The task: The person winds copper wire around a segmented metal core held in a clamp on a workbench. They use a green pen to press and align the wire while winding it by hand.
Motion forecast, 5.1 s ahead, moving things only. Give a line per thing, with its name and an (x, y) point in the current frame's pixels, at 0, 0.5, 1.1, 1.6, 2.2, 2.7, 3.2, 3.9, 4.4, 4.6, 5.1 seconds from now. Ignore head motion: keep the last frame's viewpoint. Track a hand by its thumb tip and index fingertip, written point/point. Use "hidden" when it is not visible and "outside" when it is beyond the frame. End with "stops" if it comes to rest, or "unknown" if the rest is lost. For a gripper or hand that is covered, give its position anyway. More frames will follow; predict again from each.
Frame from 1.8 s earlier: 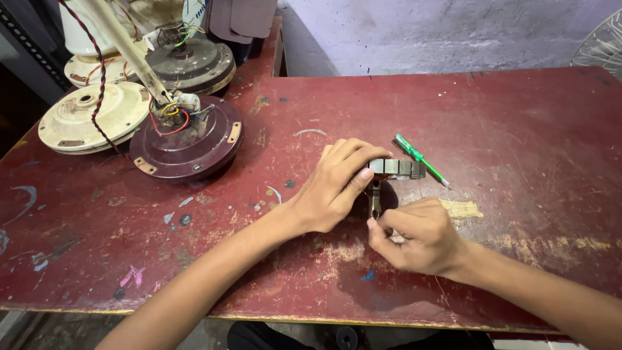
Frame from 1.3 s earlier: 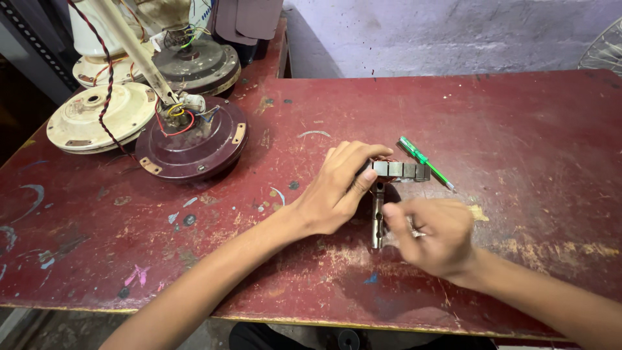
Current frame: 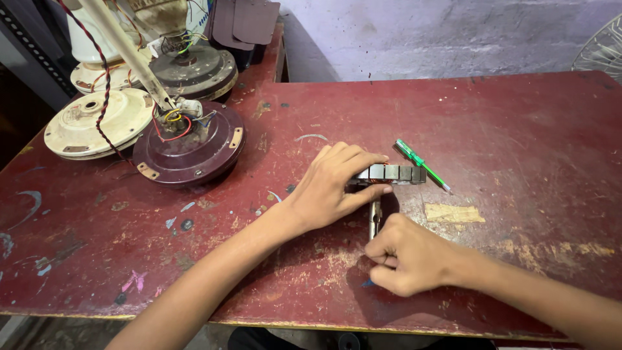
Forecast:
thin copper wire: (375, 233) (374, 230) (376, 223) (386, 182) (380, 183) stops
left hand: (385, 194)/(384, 160) (389, 188)/(384, 162) (387, 189)/(383, 159) (372, 183)/(381, 159) (372, 182)/(380, 158) (374, 183)/(374, 163) (374, 185)/(373, 161) stops
right hand: (382, 269)/(407, 266) (385, 270)/(408, 254) (381, 283)/(395, 274) (392, 190)/(407, 148) (390, 181)/(395, 171) (385, 185)/(385, 157) (379, 185)/(384, 160) (380, 188)/(381, 157) (380, 187)/(381, 160) (383, 185)/(384, 161) (391, 185)/(385, 163)

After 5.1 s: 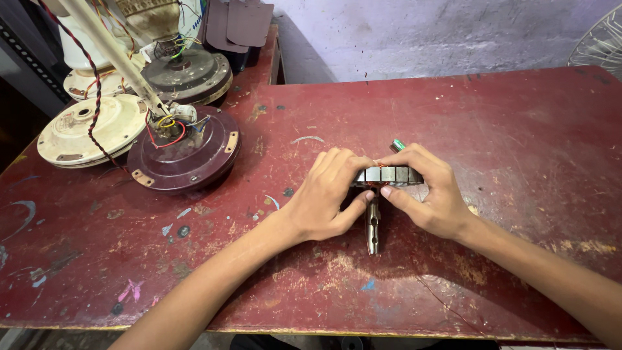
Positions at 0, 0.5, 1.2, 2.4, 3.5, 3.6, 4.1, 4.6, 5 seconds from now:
thin copper wire: (377, 185) (378, 185) (379, 185) (379, 185) (378, 187) (378, 187) (390, 196) (410, 191) (397, 193)
left hand: (370, 195)/(372, 167) (373, 194)/(371, 166) (373, 193)/(373, 166) (372, 193)/(373, 168) (366, 190)/(371, 166) (366, 188)/(371, 165) (370, 190)/(372, 166) (382, 193)/(370, 164) (377, 191)/(359, 168)
right hand: (388, 189)/(381, 167) (390, 188)/(381, 167) (389, 188)/(382, 165) (385, 190)/(384, 167) (380, 263)/(395, 253) (378, 263)/(390, 251) (464, 192)/(470, 215) (465, 202)/(487, 201) (422, 216)/(444, 219)

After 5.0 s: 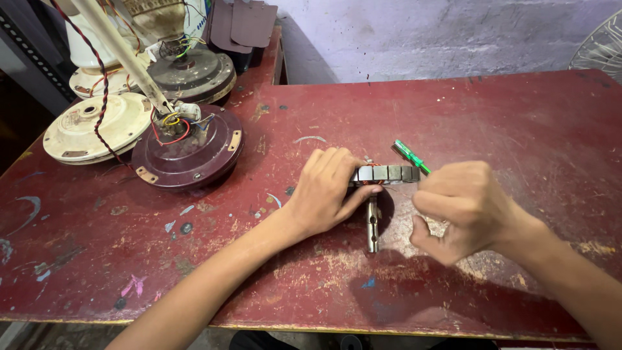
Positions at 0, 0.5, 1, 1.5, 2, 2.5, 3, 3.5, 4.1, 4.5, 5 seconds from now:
thin copper wire: (398, 191) (394, 188) (394, 184) (395, 180) (392, 180) (433, 190) (434, 198) (427, 182) (379, 182) stops
left hand: (378, 189)/(361, 165) (379, 191)/(368, 164) (379, 190)/(375, 156) (379, 190)/(376, 165) (381, 189)/(377, 165) (378, 189)/(374, 164) (370, 193)/(369, 167) (381, 191)/(378, 167) (366, 186)/(368, 163) (368, 186)/(366, 162) (368, 186)/(367, 157)
right hand: (423, 214)/(445, 217) (408, 192)/(424, 199) (403, 184)/(412, 193) (404, 174)/(412, 179) (397, 167)/(407, 167) (391, 149)/(387, 154) (386, 150)/(383, 151) (397, 140)/(392, 139) (371, 189)/(376, 155) (374, 189)/(376, 161) (374, 190)/(378, 164)

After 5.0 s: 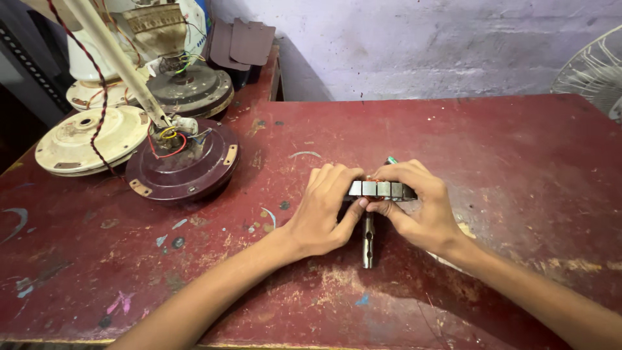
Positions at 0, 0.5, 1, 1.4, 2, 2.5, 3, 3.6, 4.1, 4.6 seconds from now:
thin copper wire: (373, 198) (373, 197) (371, 197) (372, 198) (371, 199) (369, 198) (370, 200) (373, 198) (419, 217) (399, 170)
left hand: (363, 203)/(363, 174) (363, 202)/(362, 179) (362, 202)/(363, 179) (362, 201)/(363, 182) (362, 203)/(362, 181) (361, 203)/(361, 179) (360, 205)/(363, 177) (364, 208)/(364, 177) (368, 208)/(365, 172) (379, 205)/(371, 176)
right hand: (369, 207)/(373, 182) (368, 208)/(371, 180) (370, 206)/(374, 174) (370, 207)/(373, 177) (368, 208)/(371, 178) (370, 206)/(371, 177) (376, 201)/(378, 178) (374, 204)/(381, 183) (418, 183)/(395, 181) (419, 158)/(407, 164)

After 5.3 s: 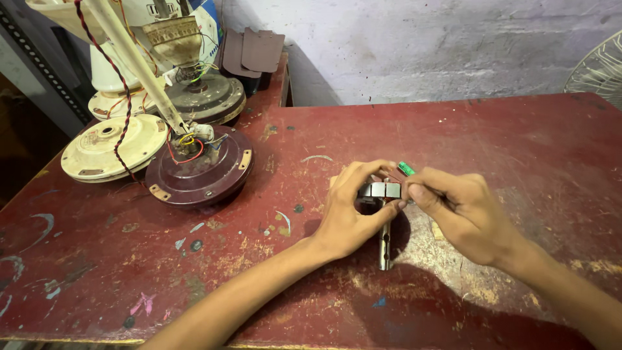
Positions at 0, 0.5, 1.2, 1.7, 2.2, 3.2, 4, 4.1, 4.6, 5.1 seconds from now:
thin copper wire: (399, 178) (396, 222) (388, 231) (389, 233) (390, 233) (391, 201) stops
left hand: (399, 208)/(392, 166) (377, 207)/(385, 180) (384, 197)/(390, 179) (393, 209)/(397, 182) (393, 209)/(397, 183) (385, 205)/(385, 184) (380, 206)/(380, 186) (380, 205)/(380, 186) (379, 207)/(382, 179) (381, 211)/(388, 174)
right hand: (416, 193)/(406, 202) (407, 236)/(426, 253) (392, 240)/(400, 252) (389, 252)/(408, 261) (385, 259)/(406, 259) (396, 204)/(397, 180) (388, 208)/(391, 179) (387, 207)/(390, 180) (393, 206)/(395, 179) (396, 204)/(395, 173)

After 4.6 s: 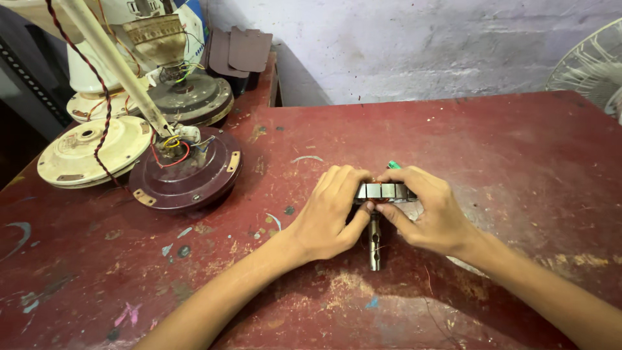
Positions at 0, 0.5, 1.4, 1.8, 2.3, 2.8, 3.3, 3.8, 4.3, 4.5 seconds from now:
thin copper wire: (378, 200) (376, 201) (377, 200) (380, 201) (377, 203) (379, 203) (383, 237) (381, 220) (392, 240) (393, 238)
left hand: (366, 208)/(368, 180) (368, 212)/(374, 175) (372, 213)/(370, 177) (373, 205)/(372, 186) (379, 211)/(372, 187) (382, 213)/(372, 189) (383, 217)/(371, 184) (382, 217)/(371, 185) (385, 215)/(386, 182) (386, 213)/(385, 181)
right hand: (380, 207)/(381, 180) (383, 205)/(381, 173) (382, 205)/(384, 177) (389, 206)/(386, 175) (383, 204)/(383, 181) (389, 209)/(383, 182) (389, 247)/(400, 241) (378, 256)/(390, 245) (418, 247)/(419, 246) (409, 245)/(410, 243)

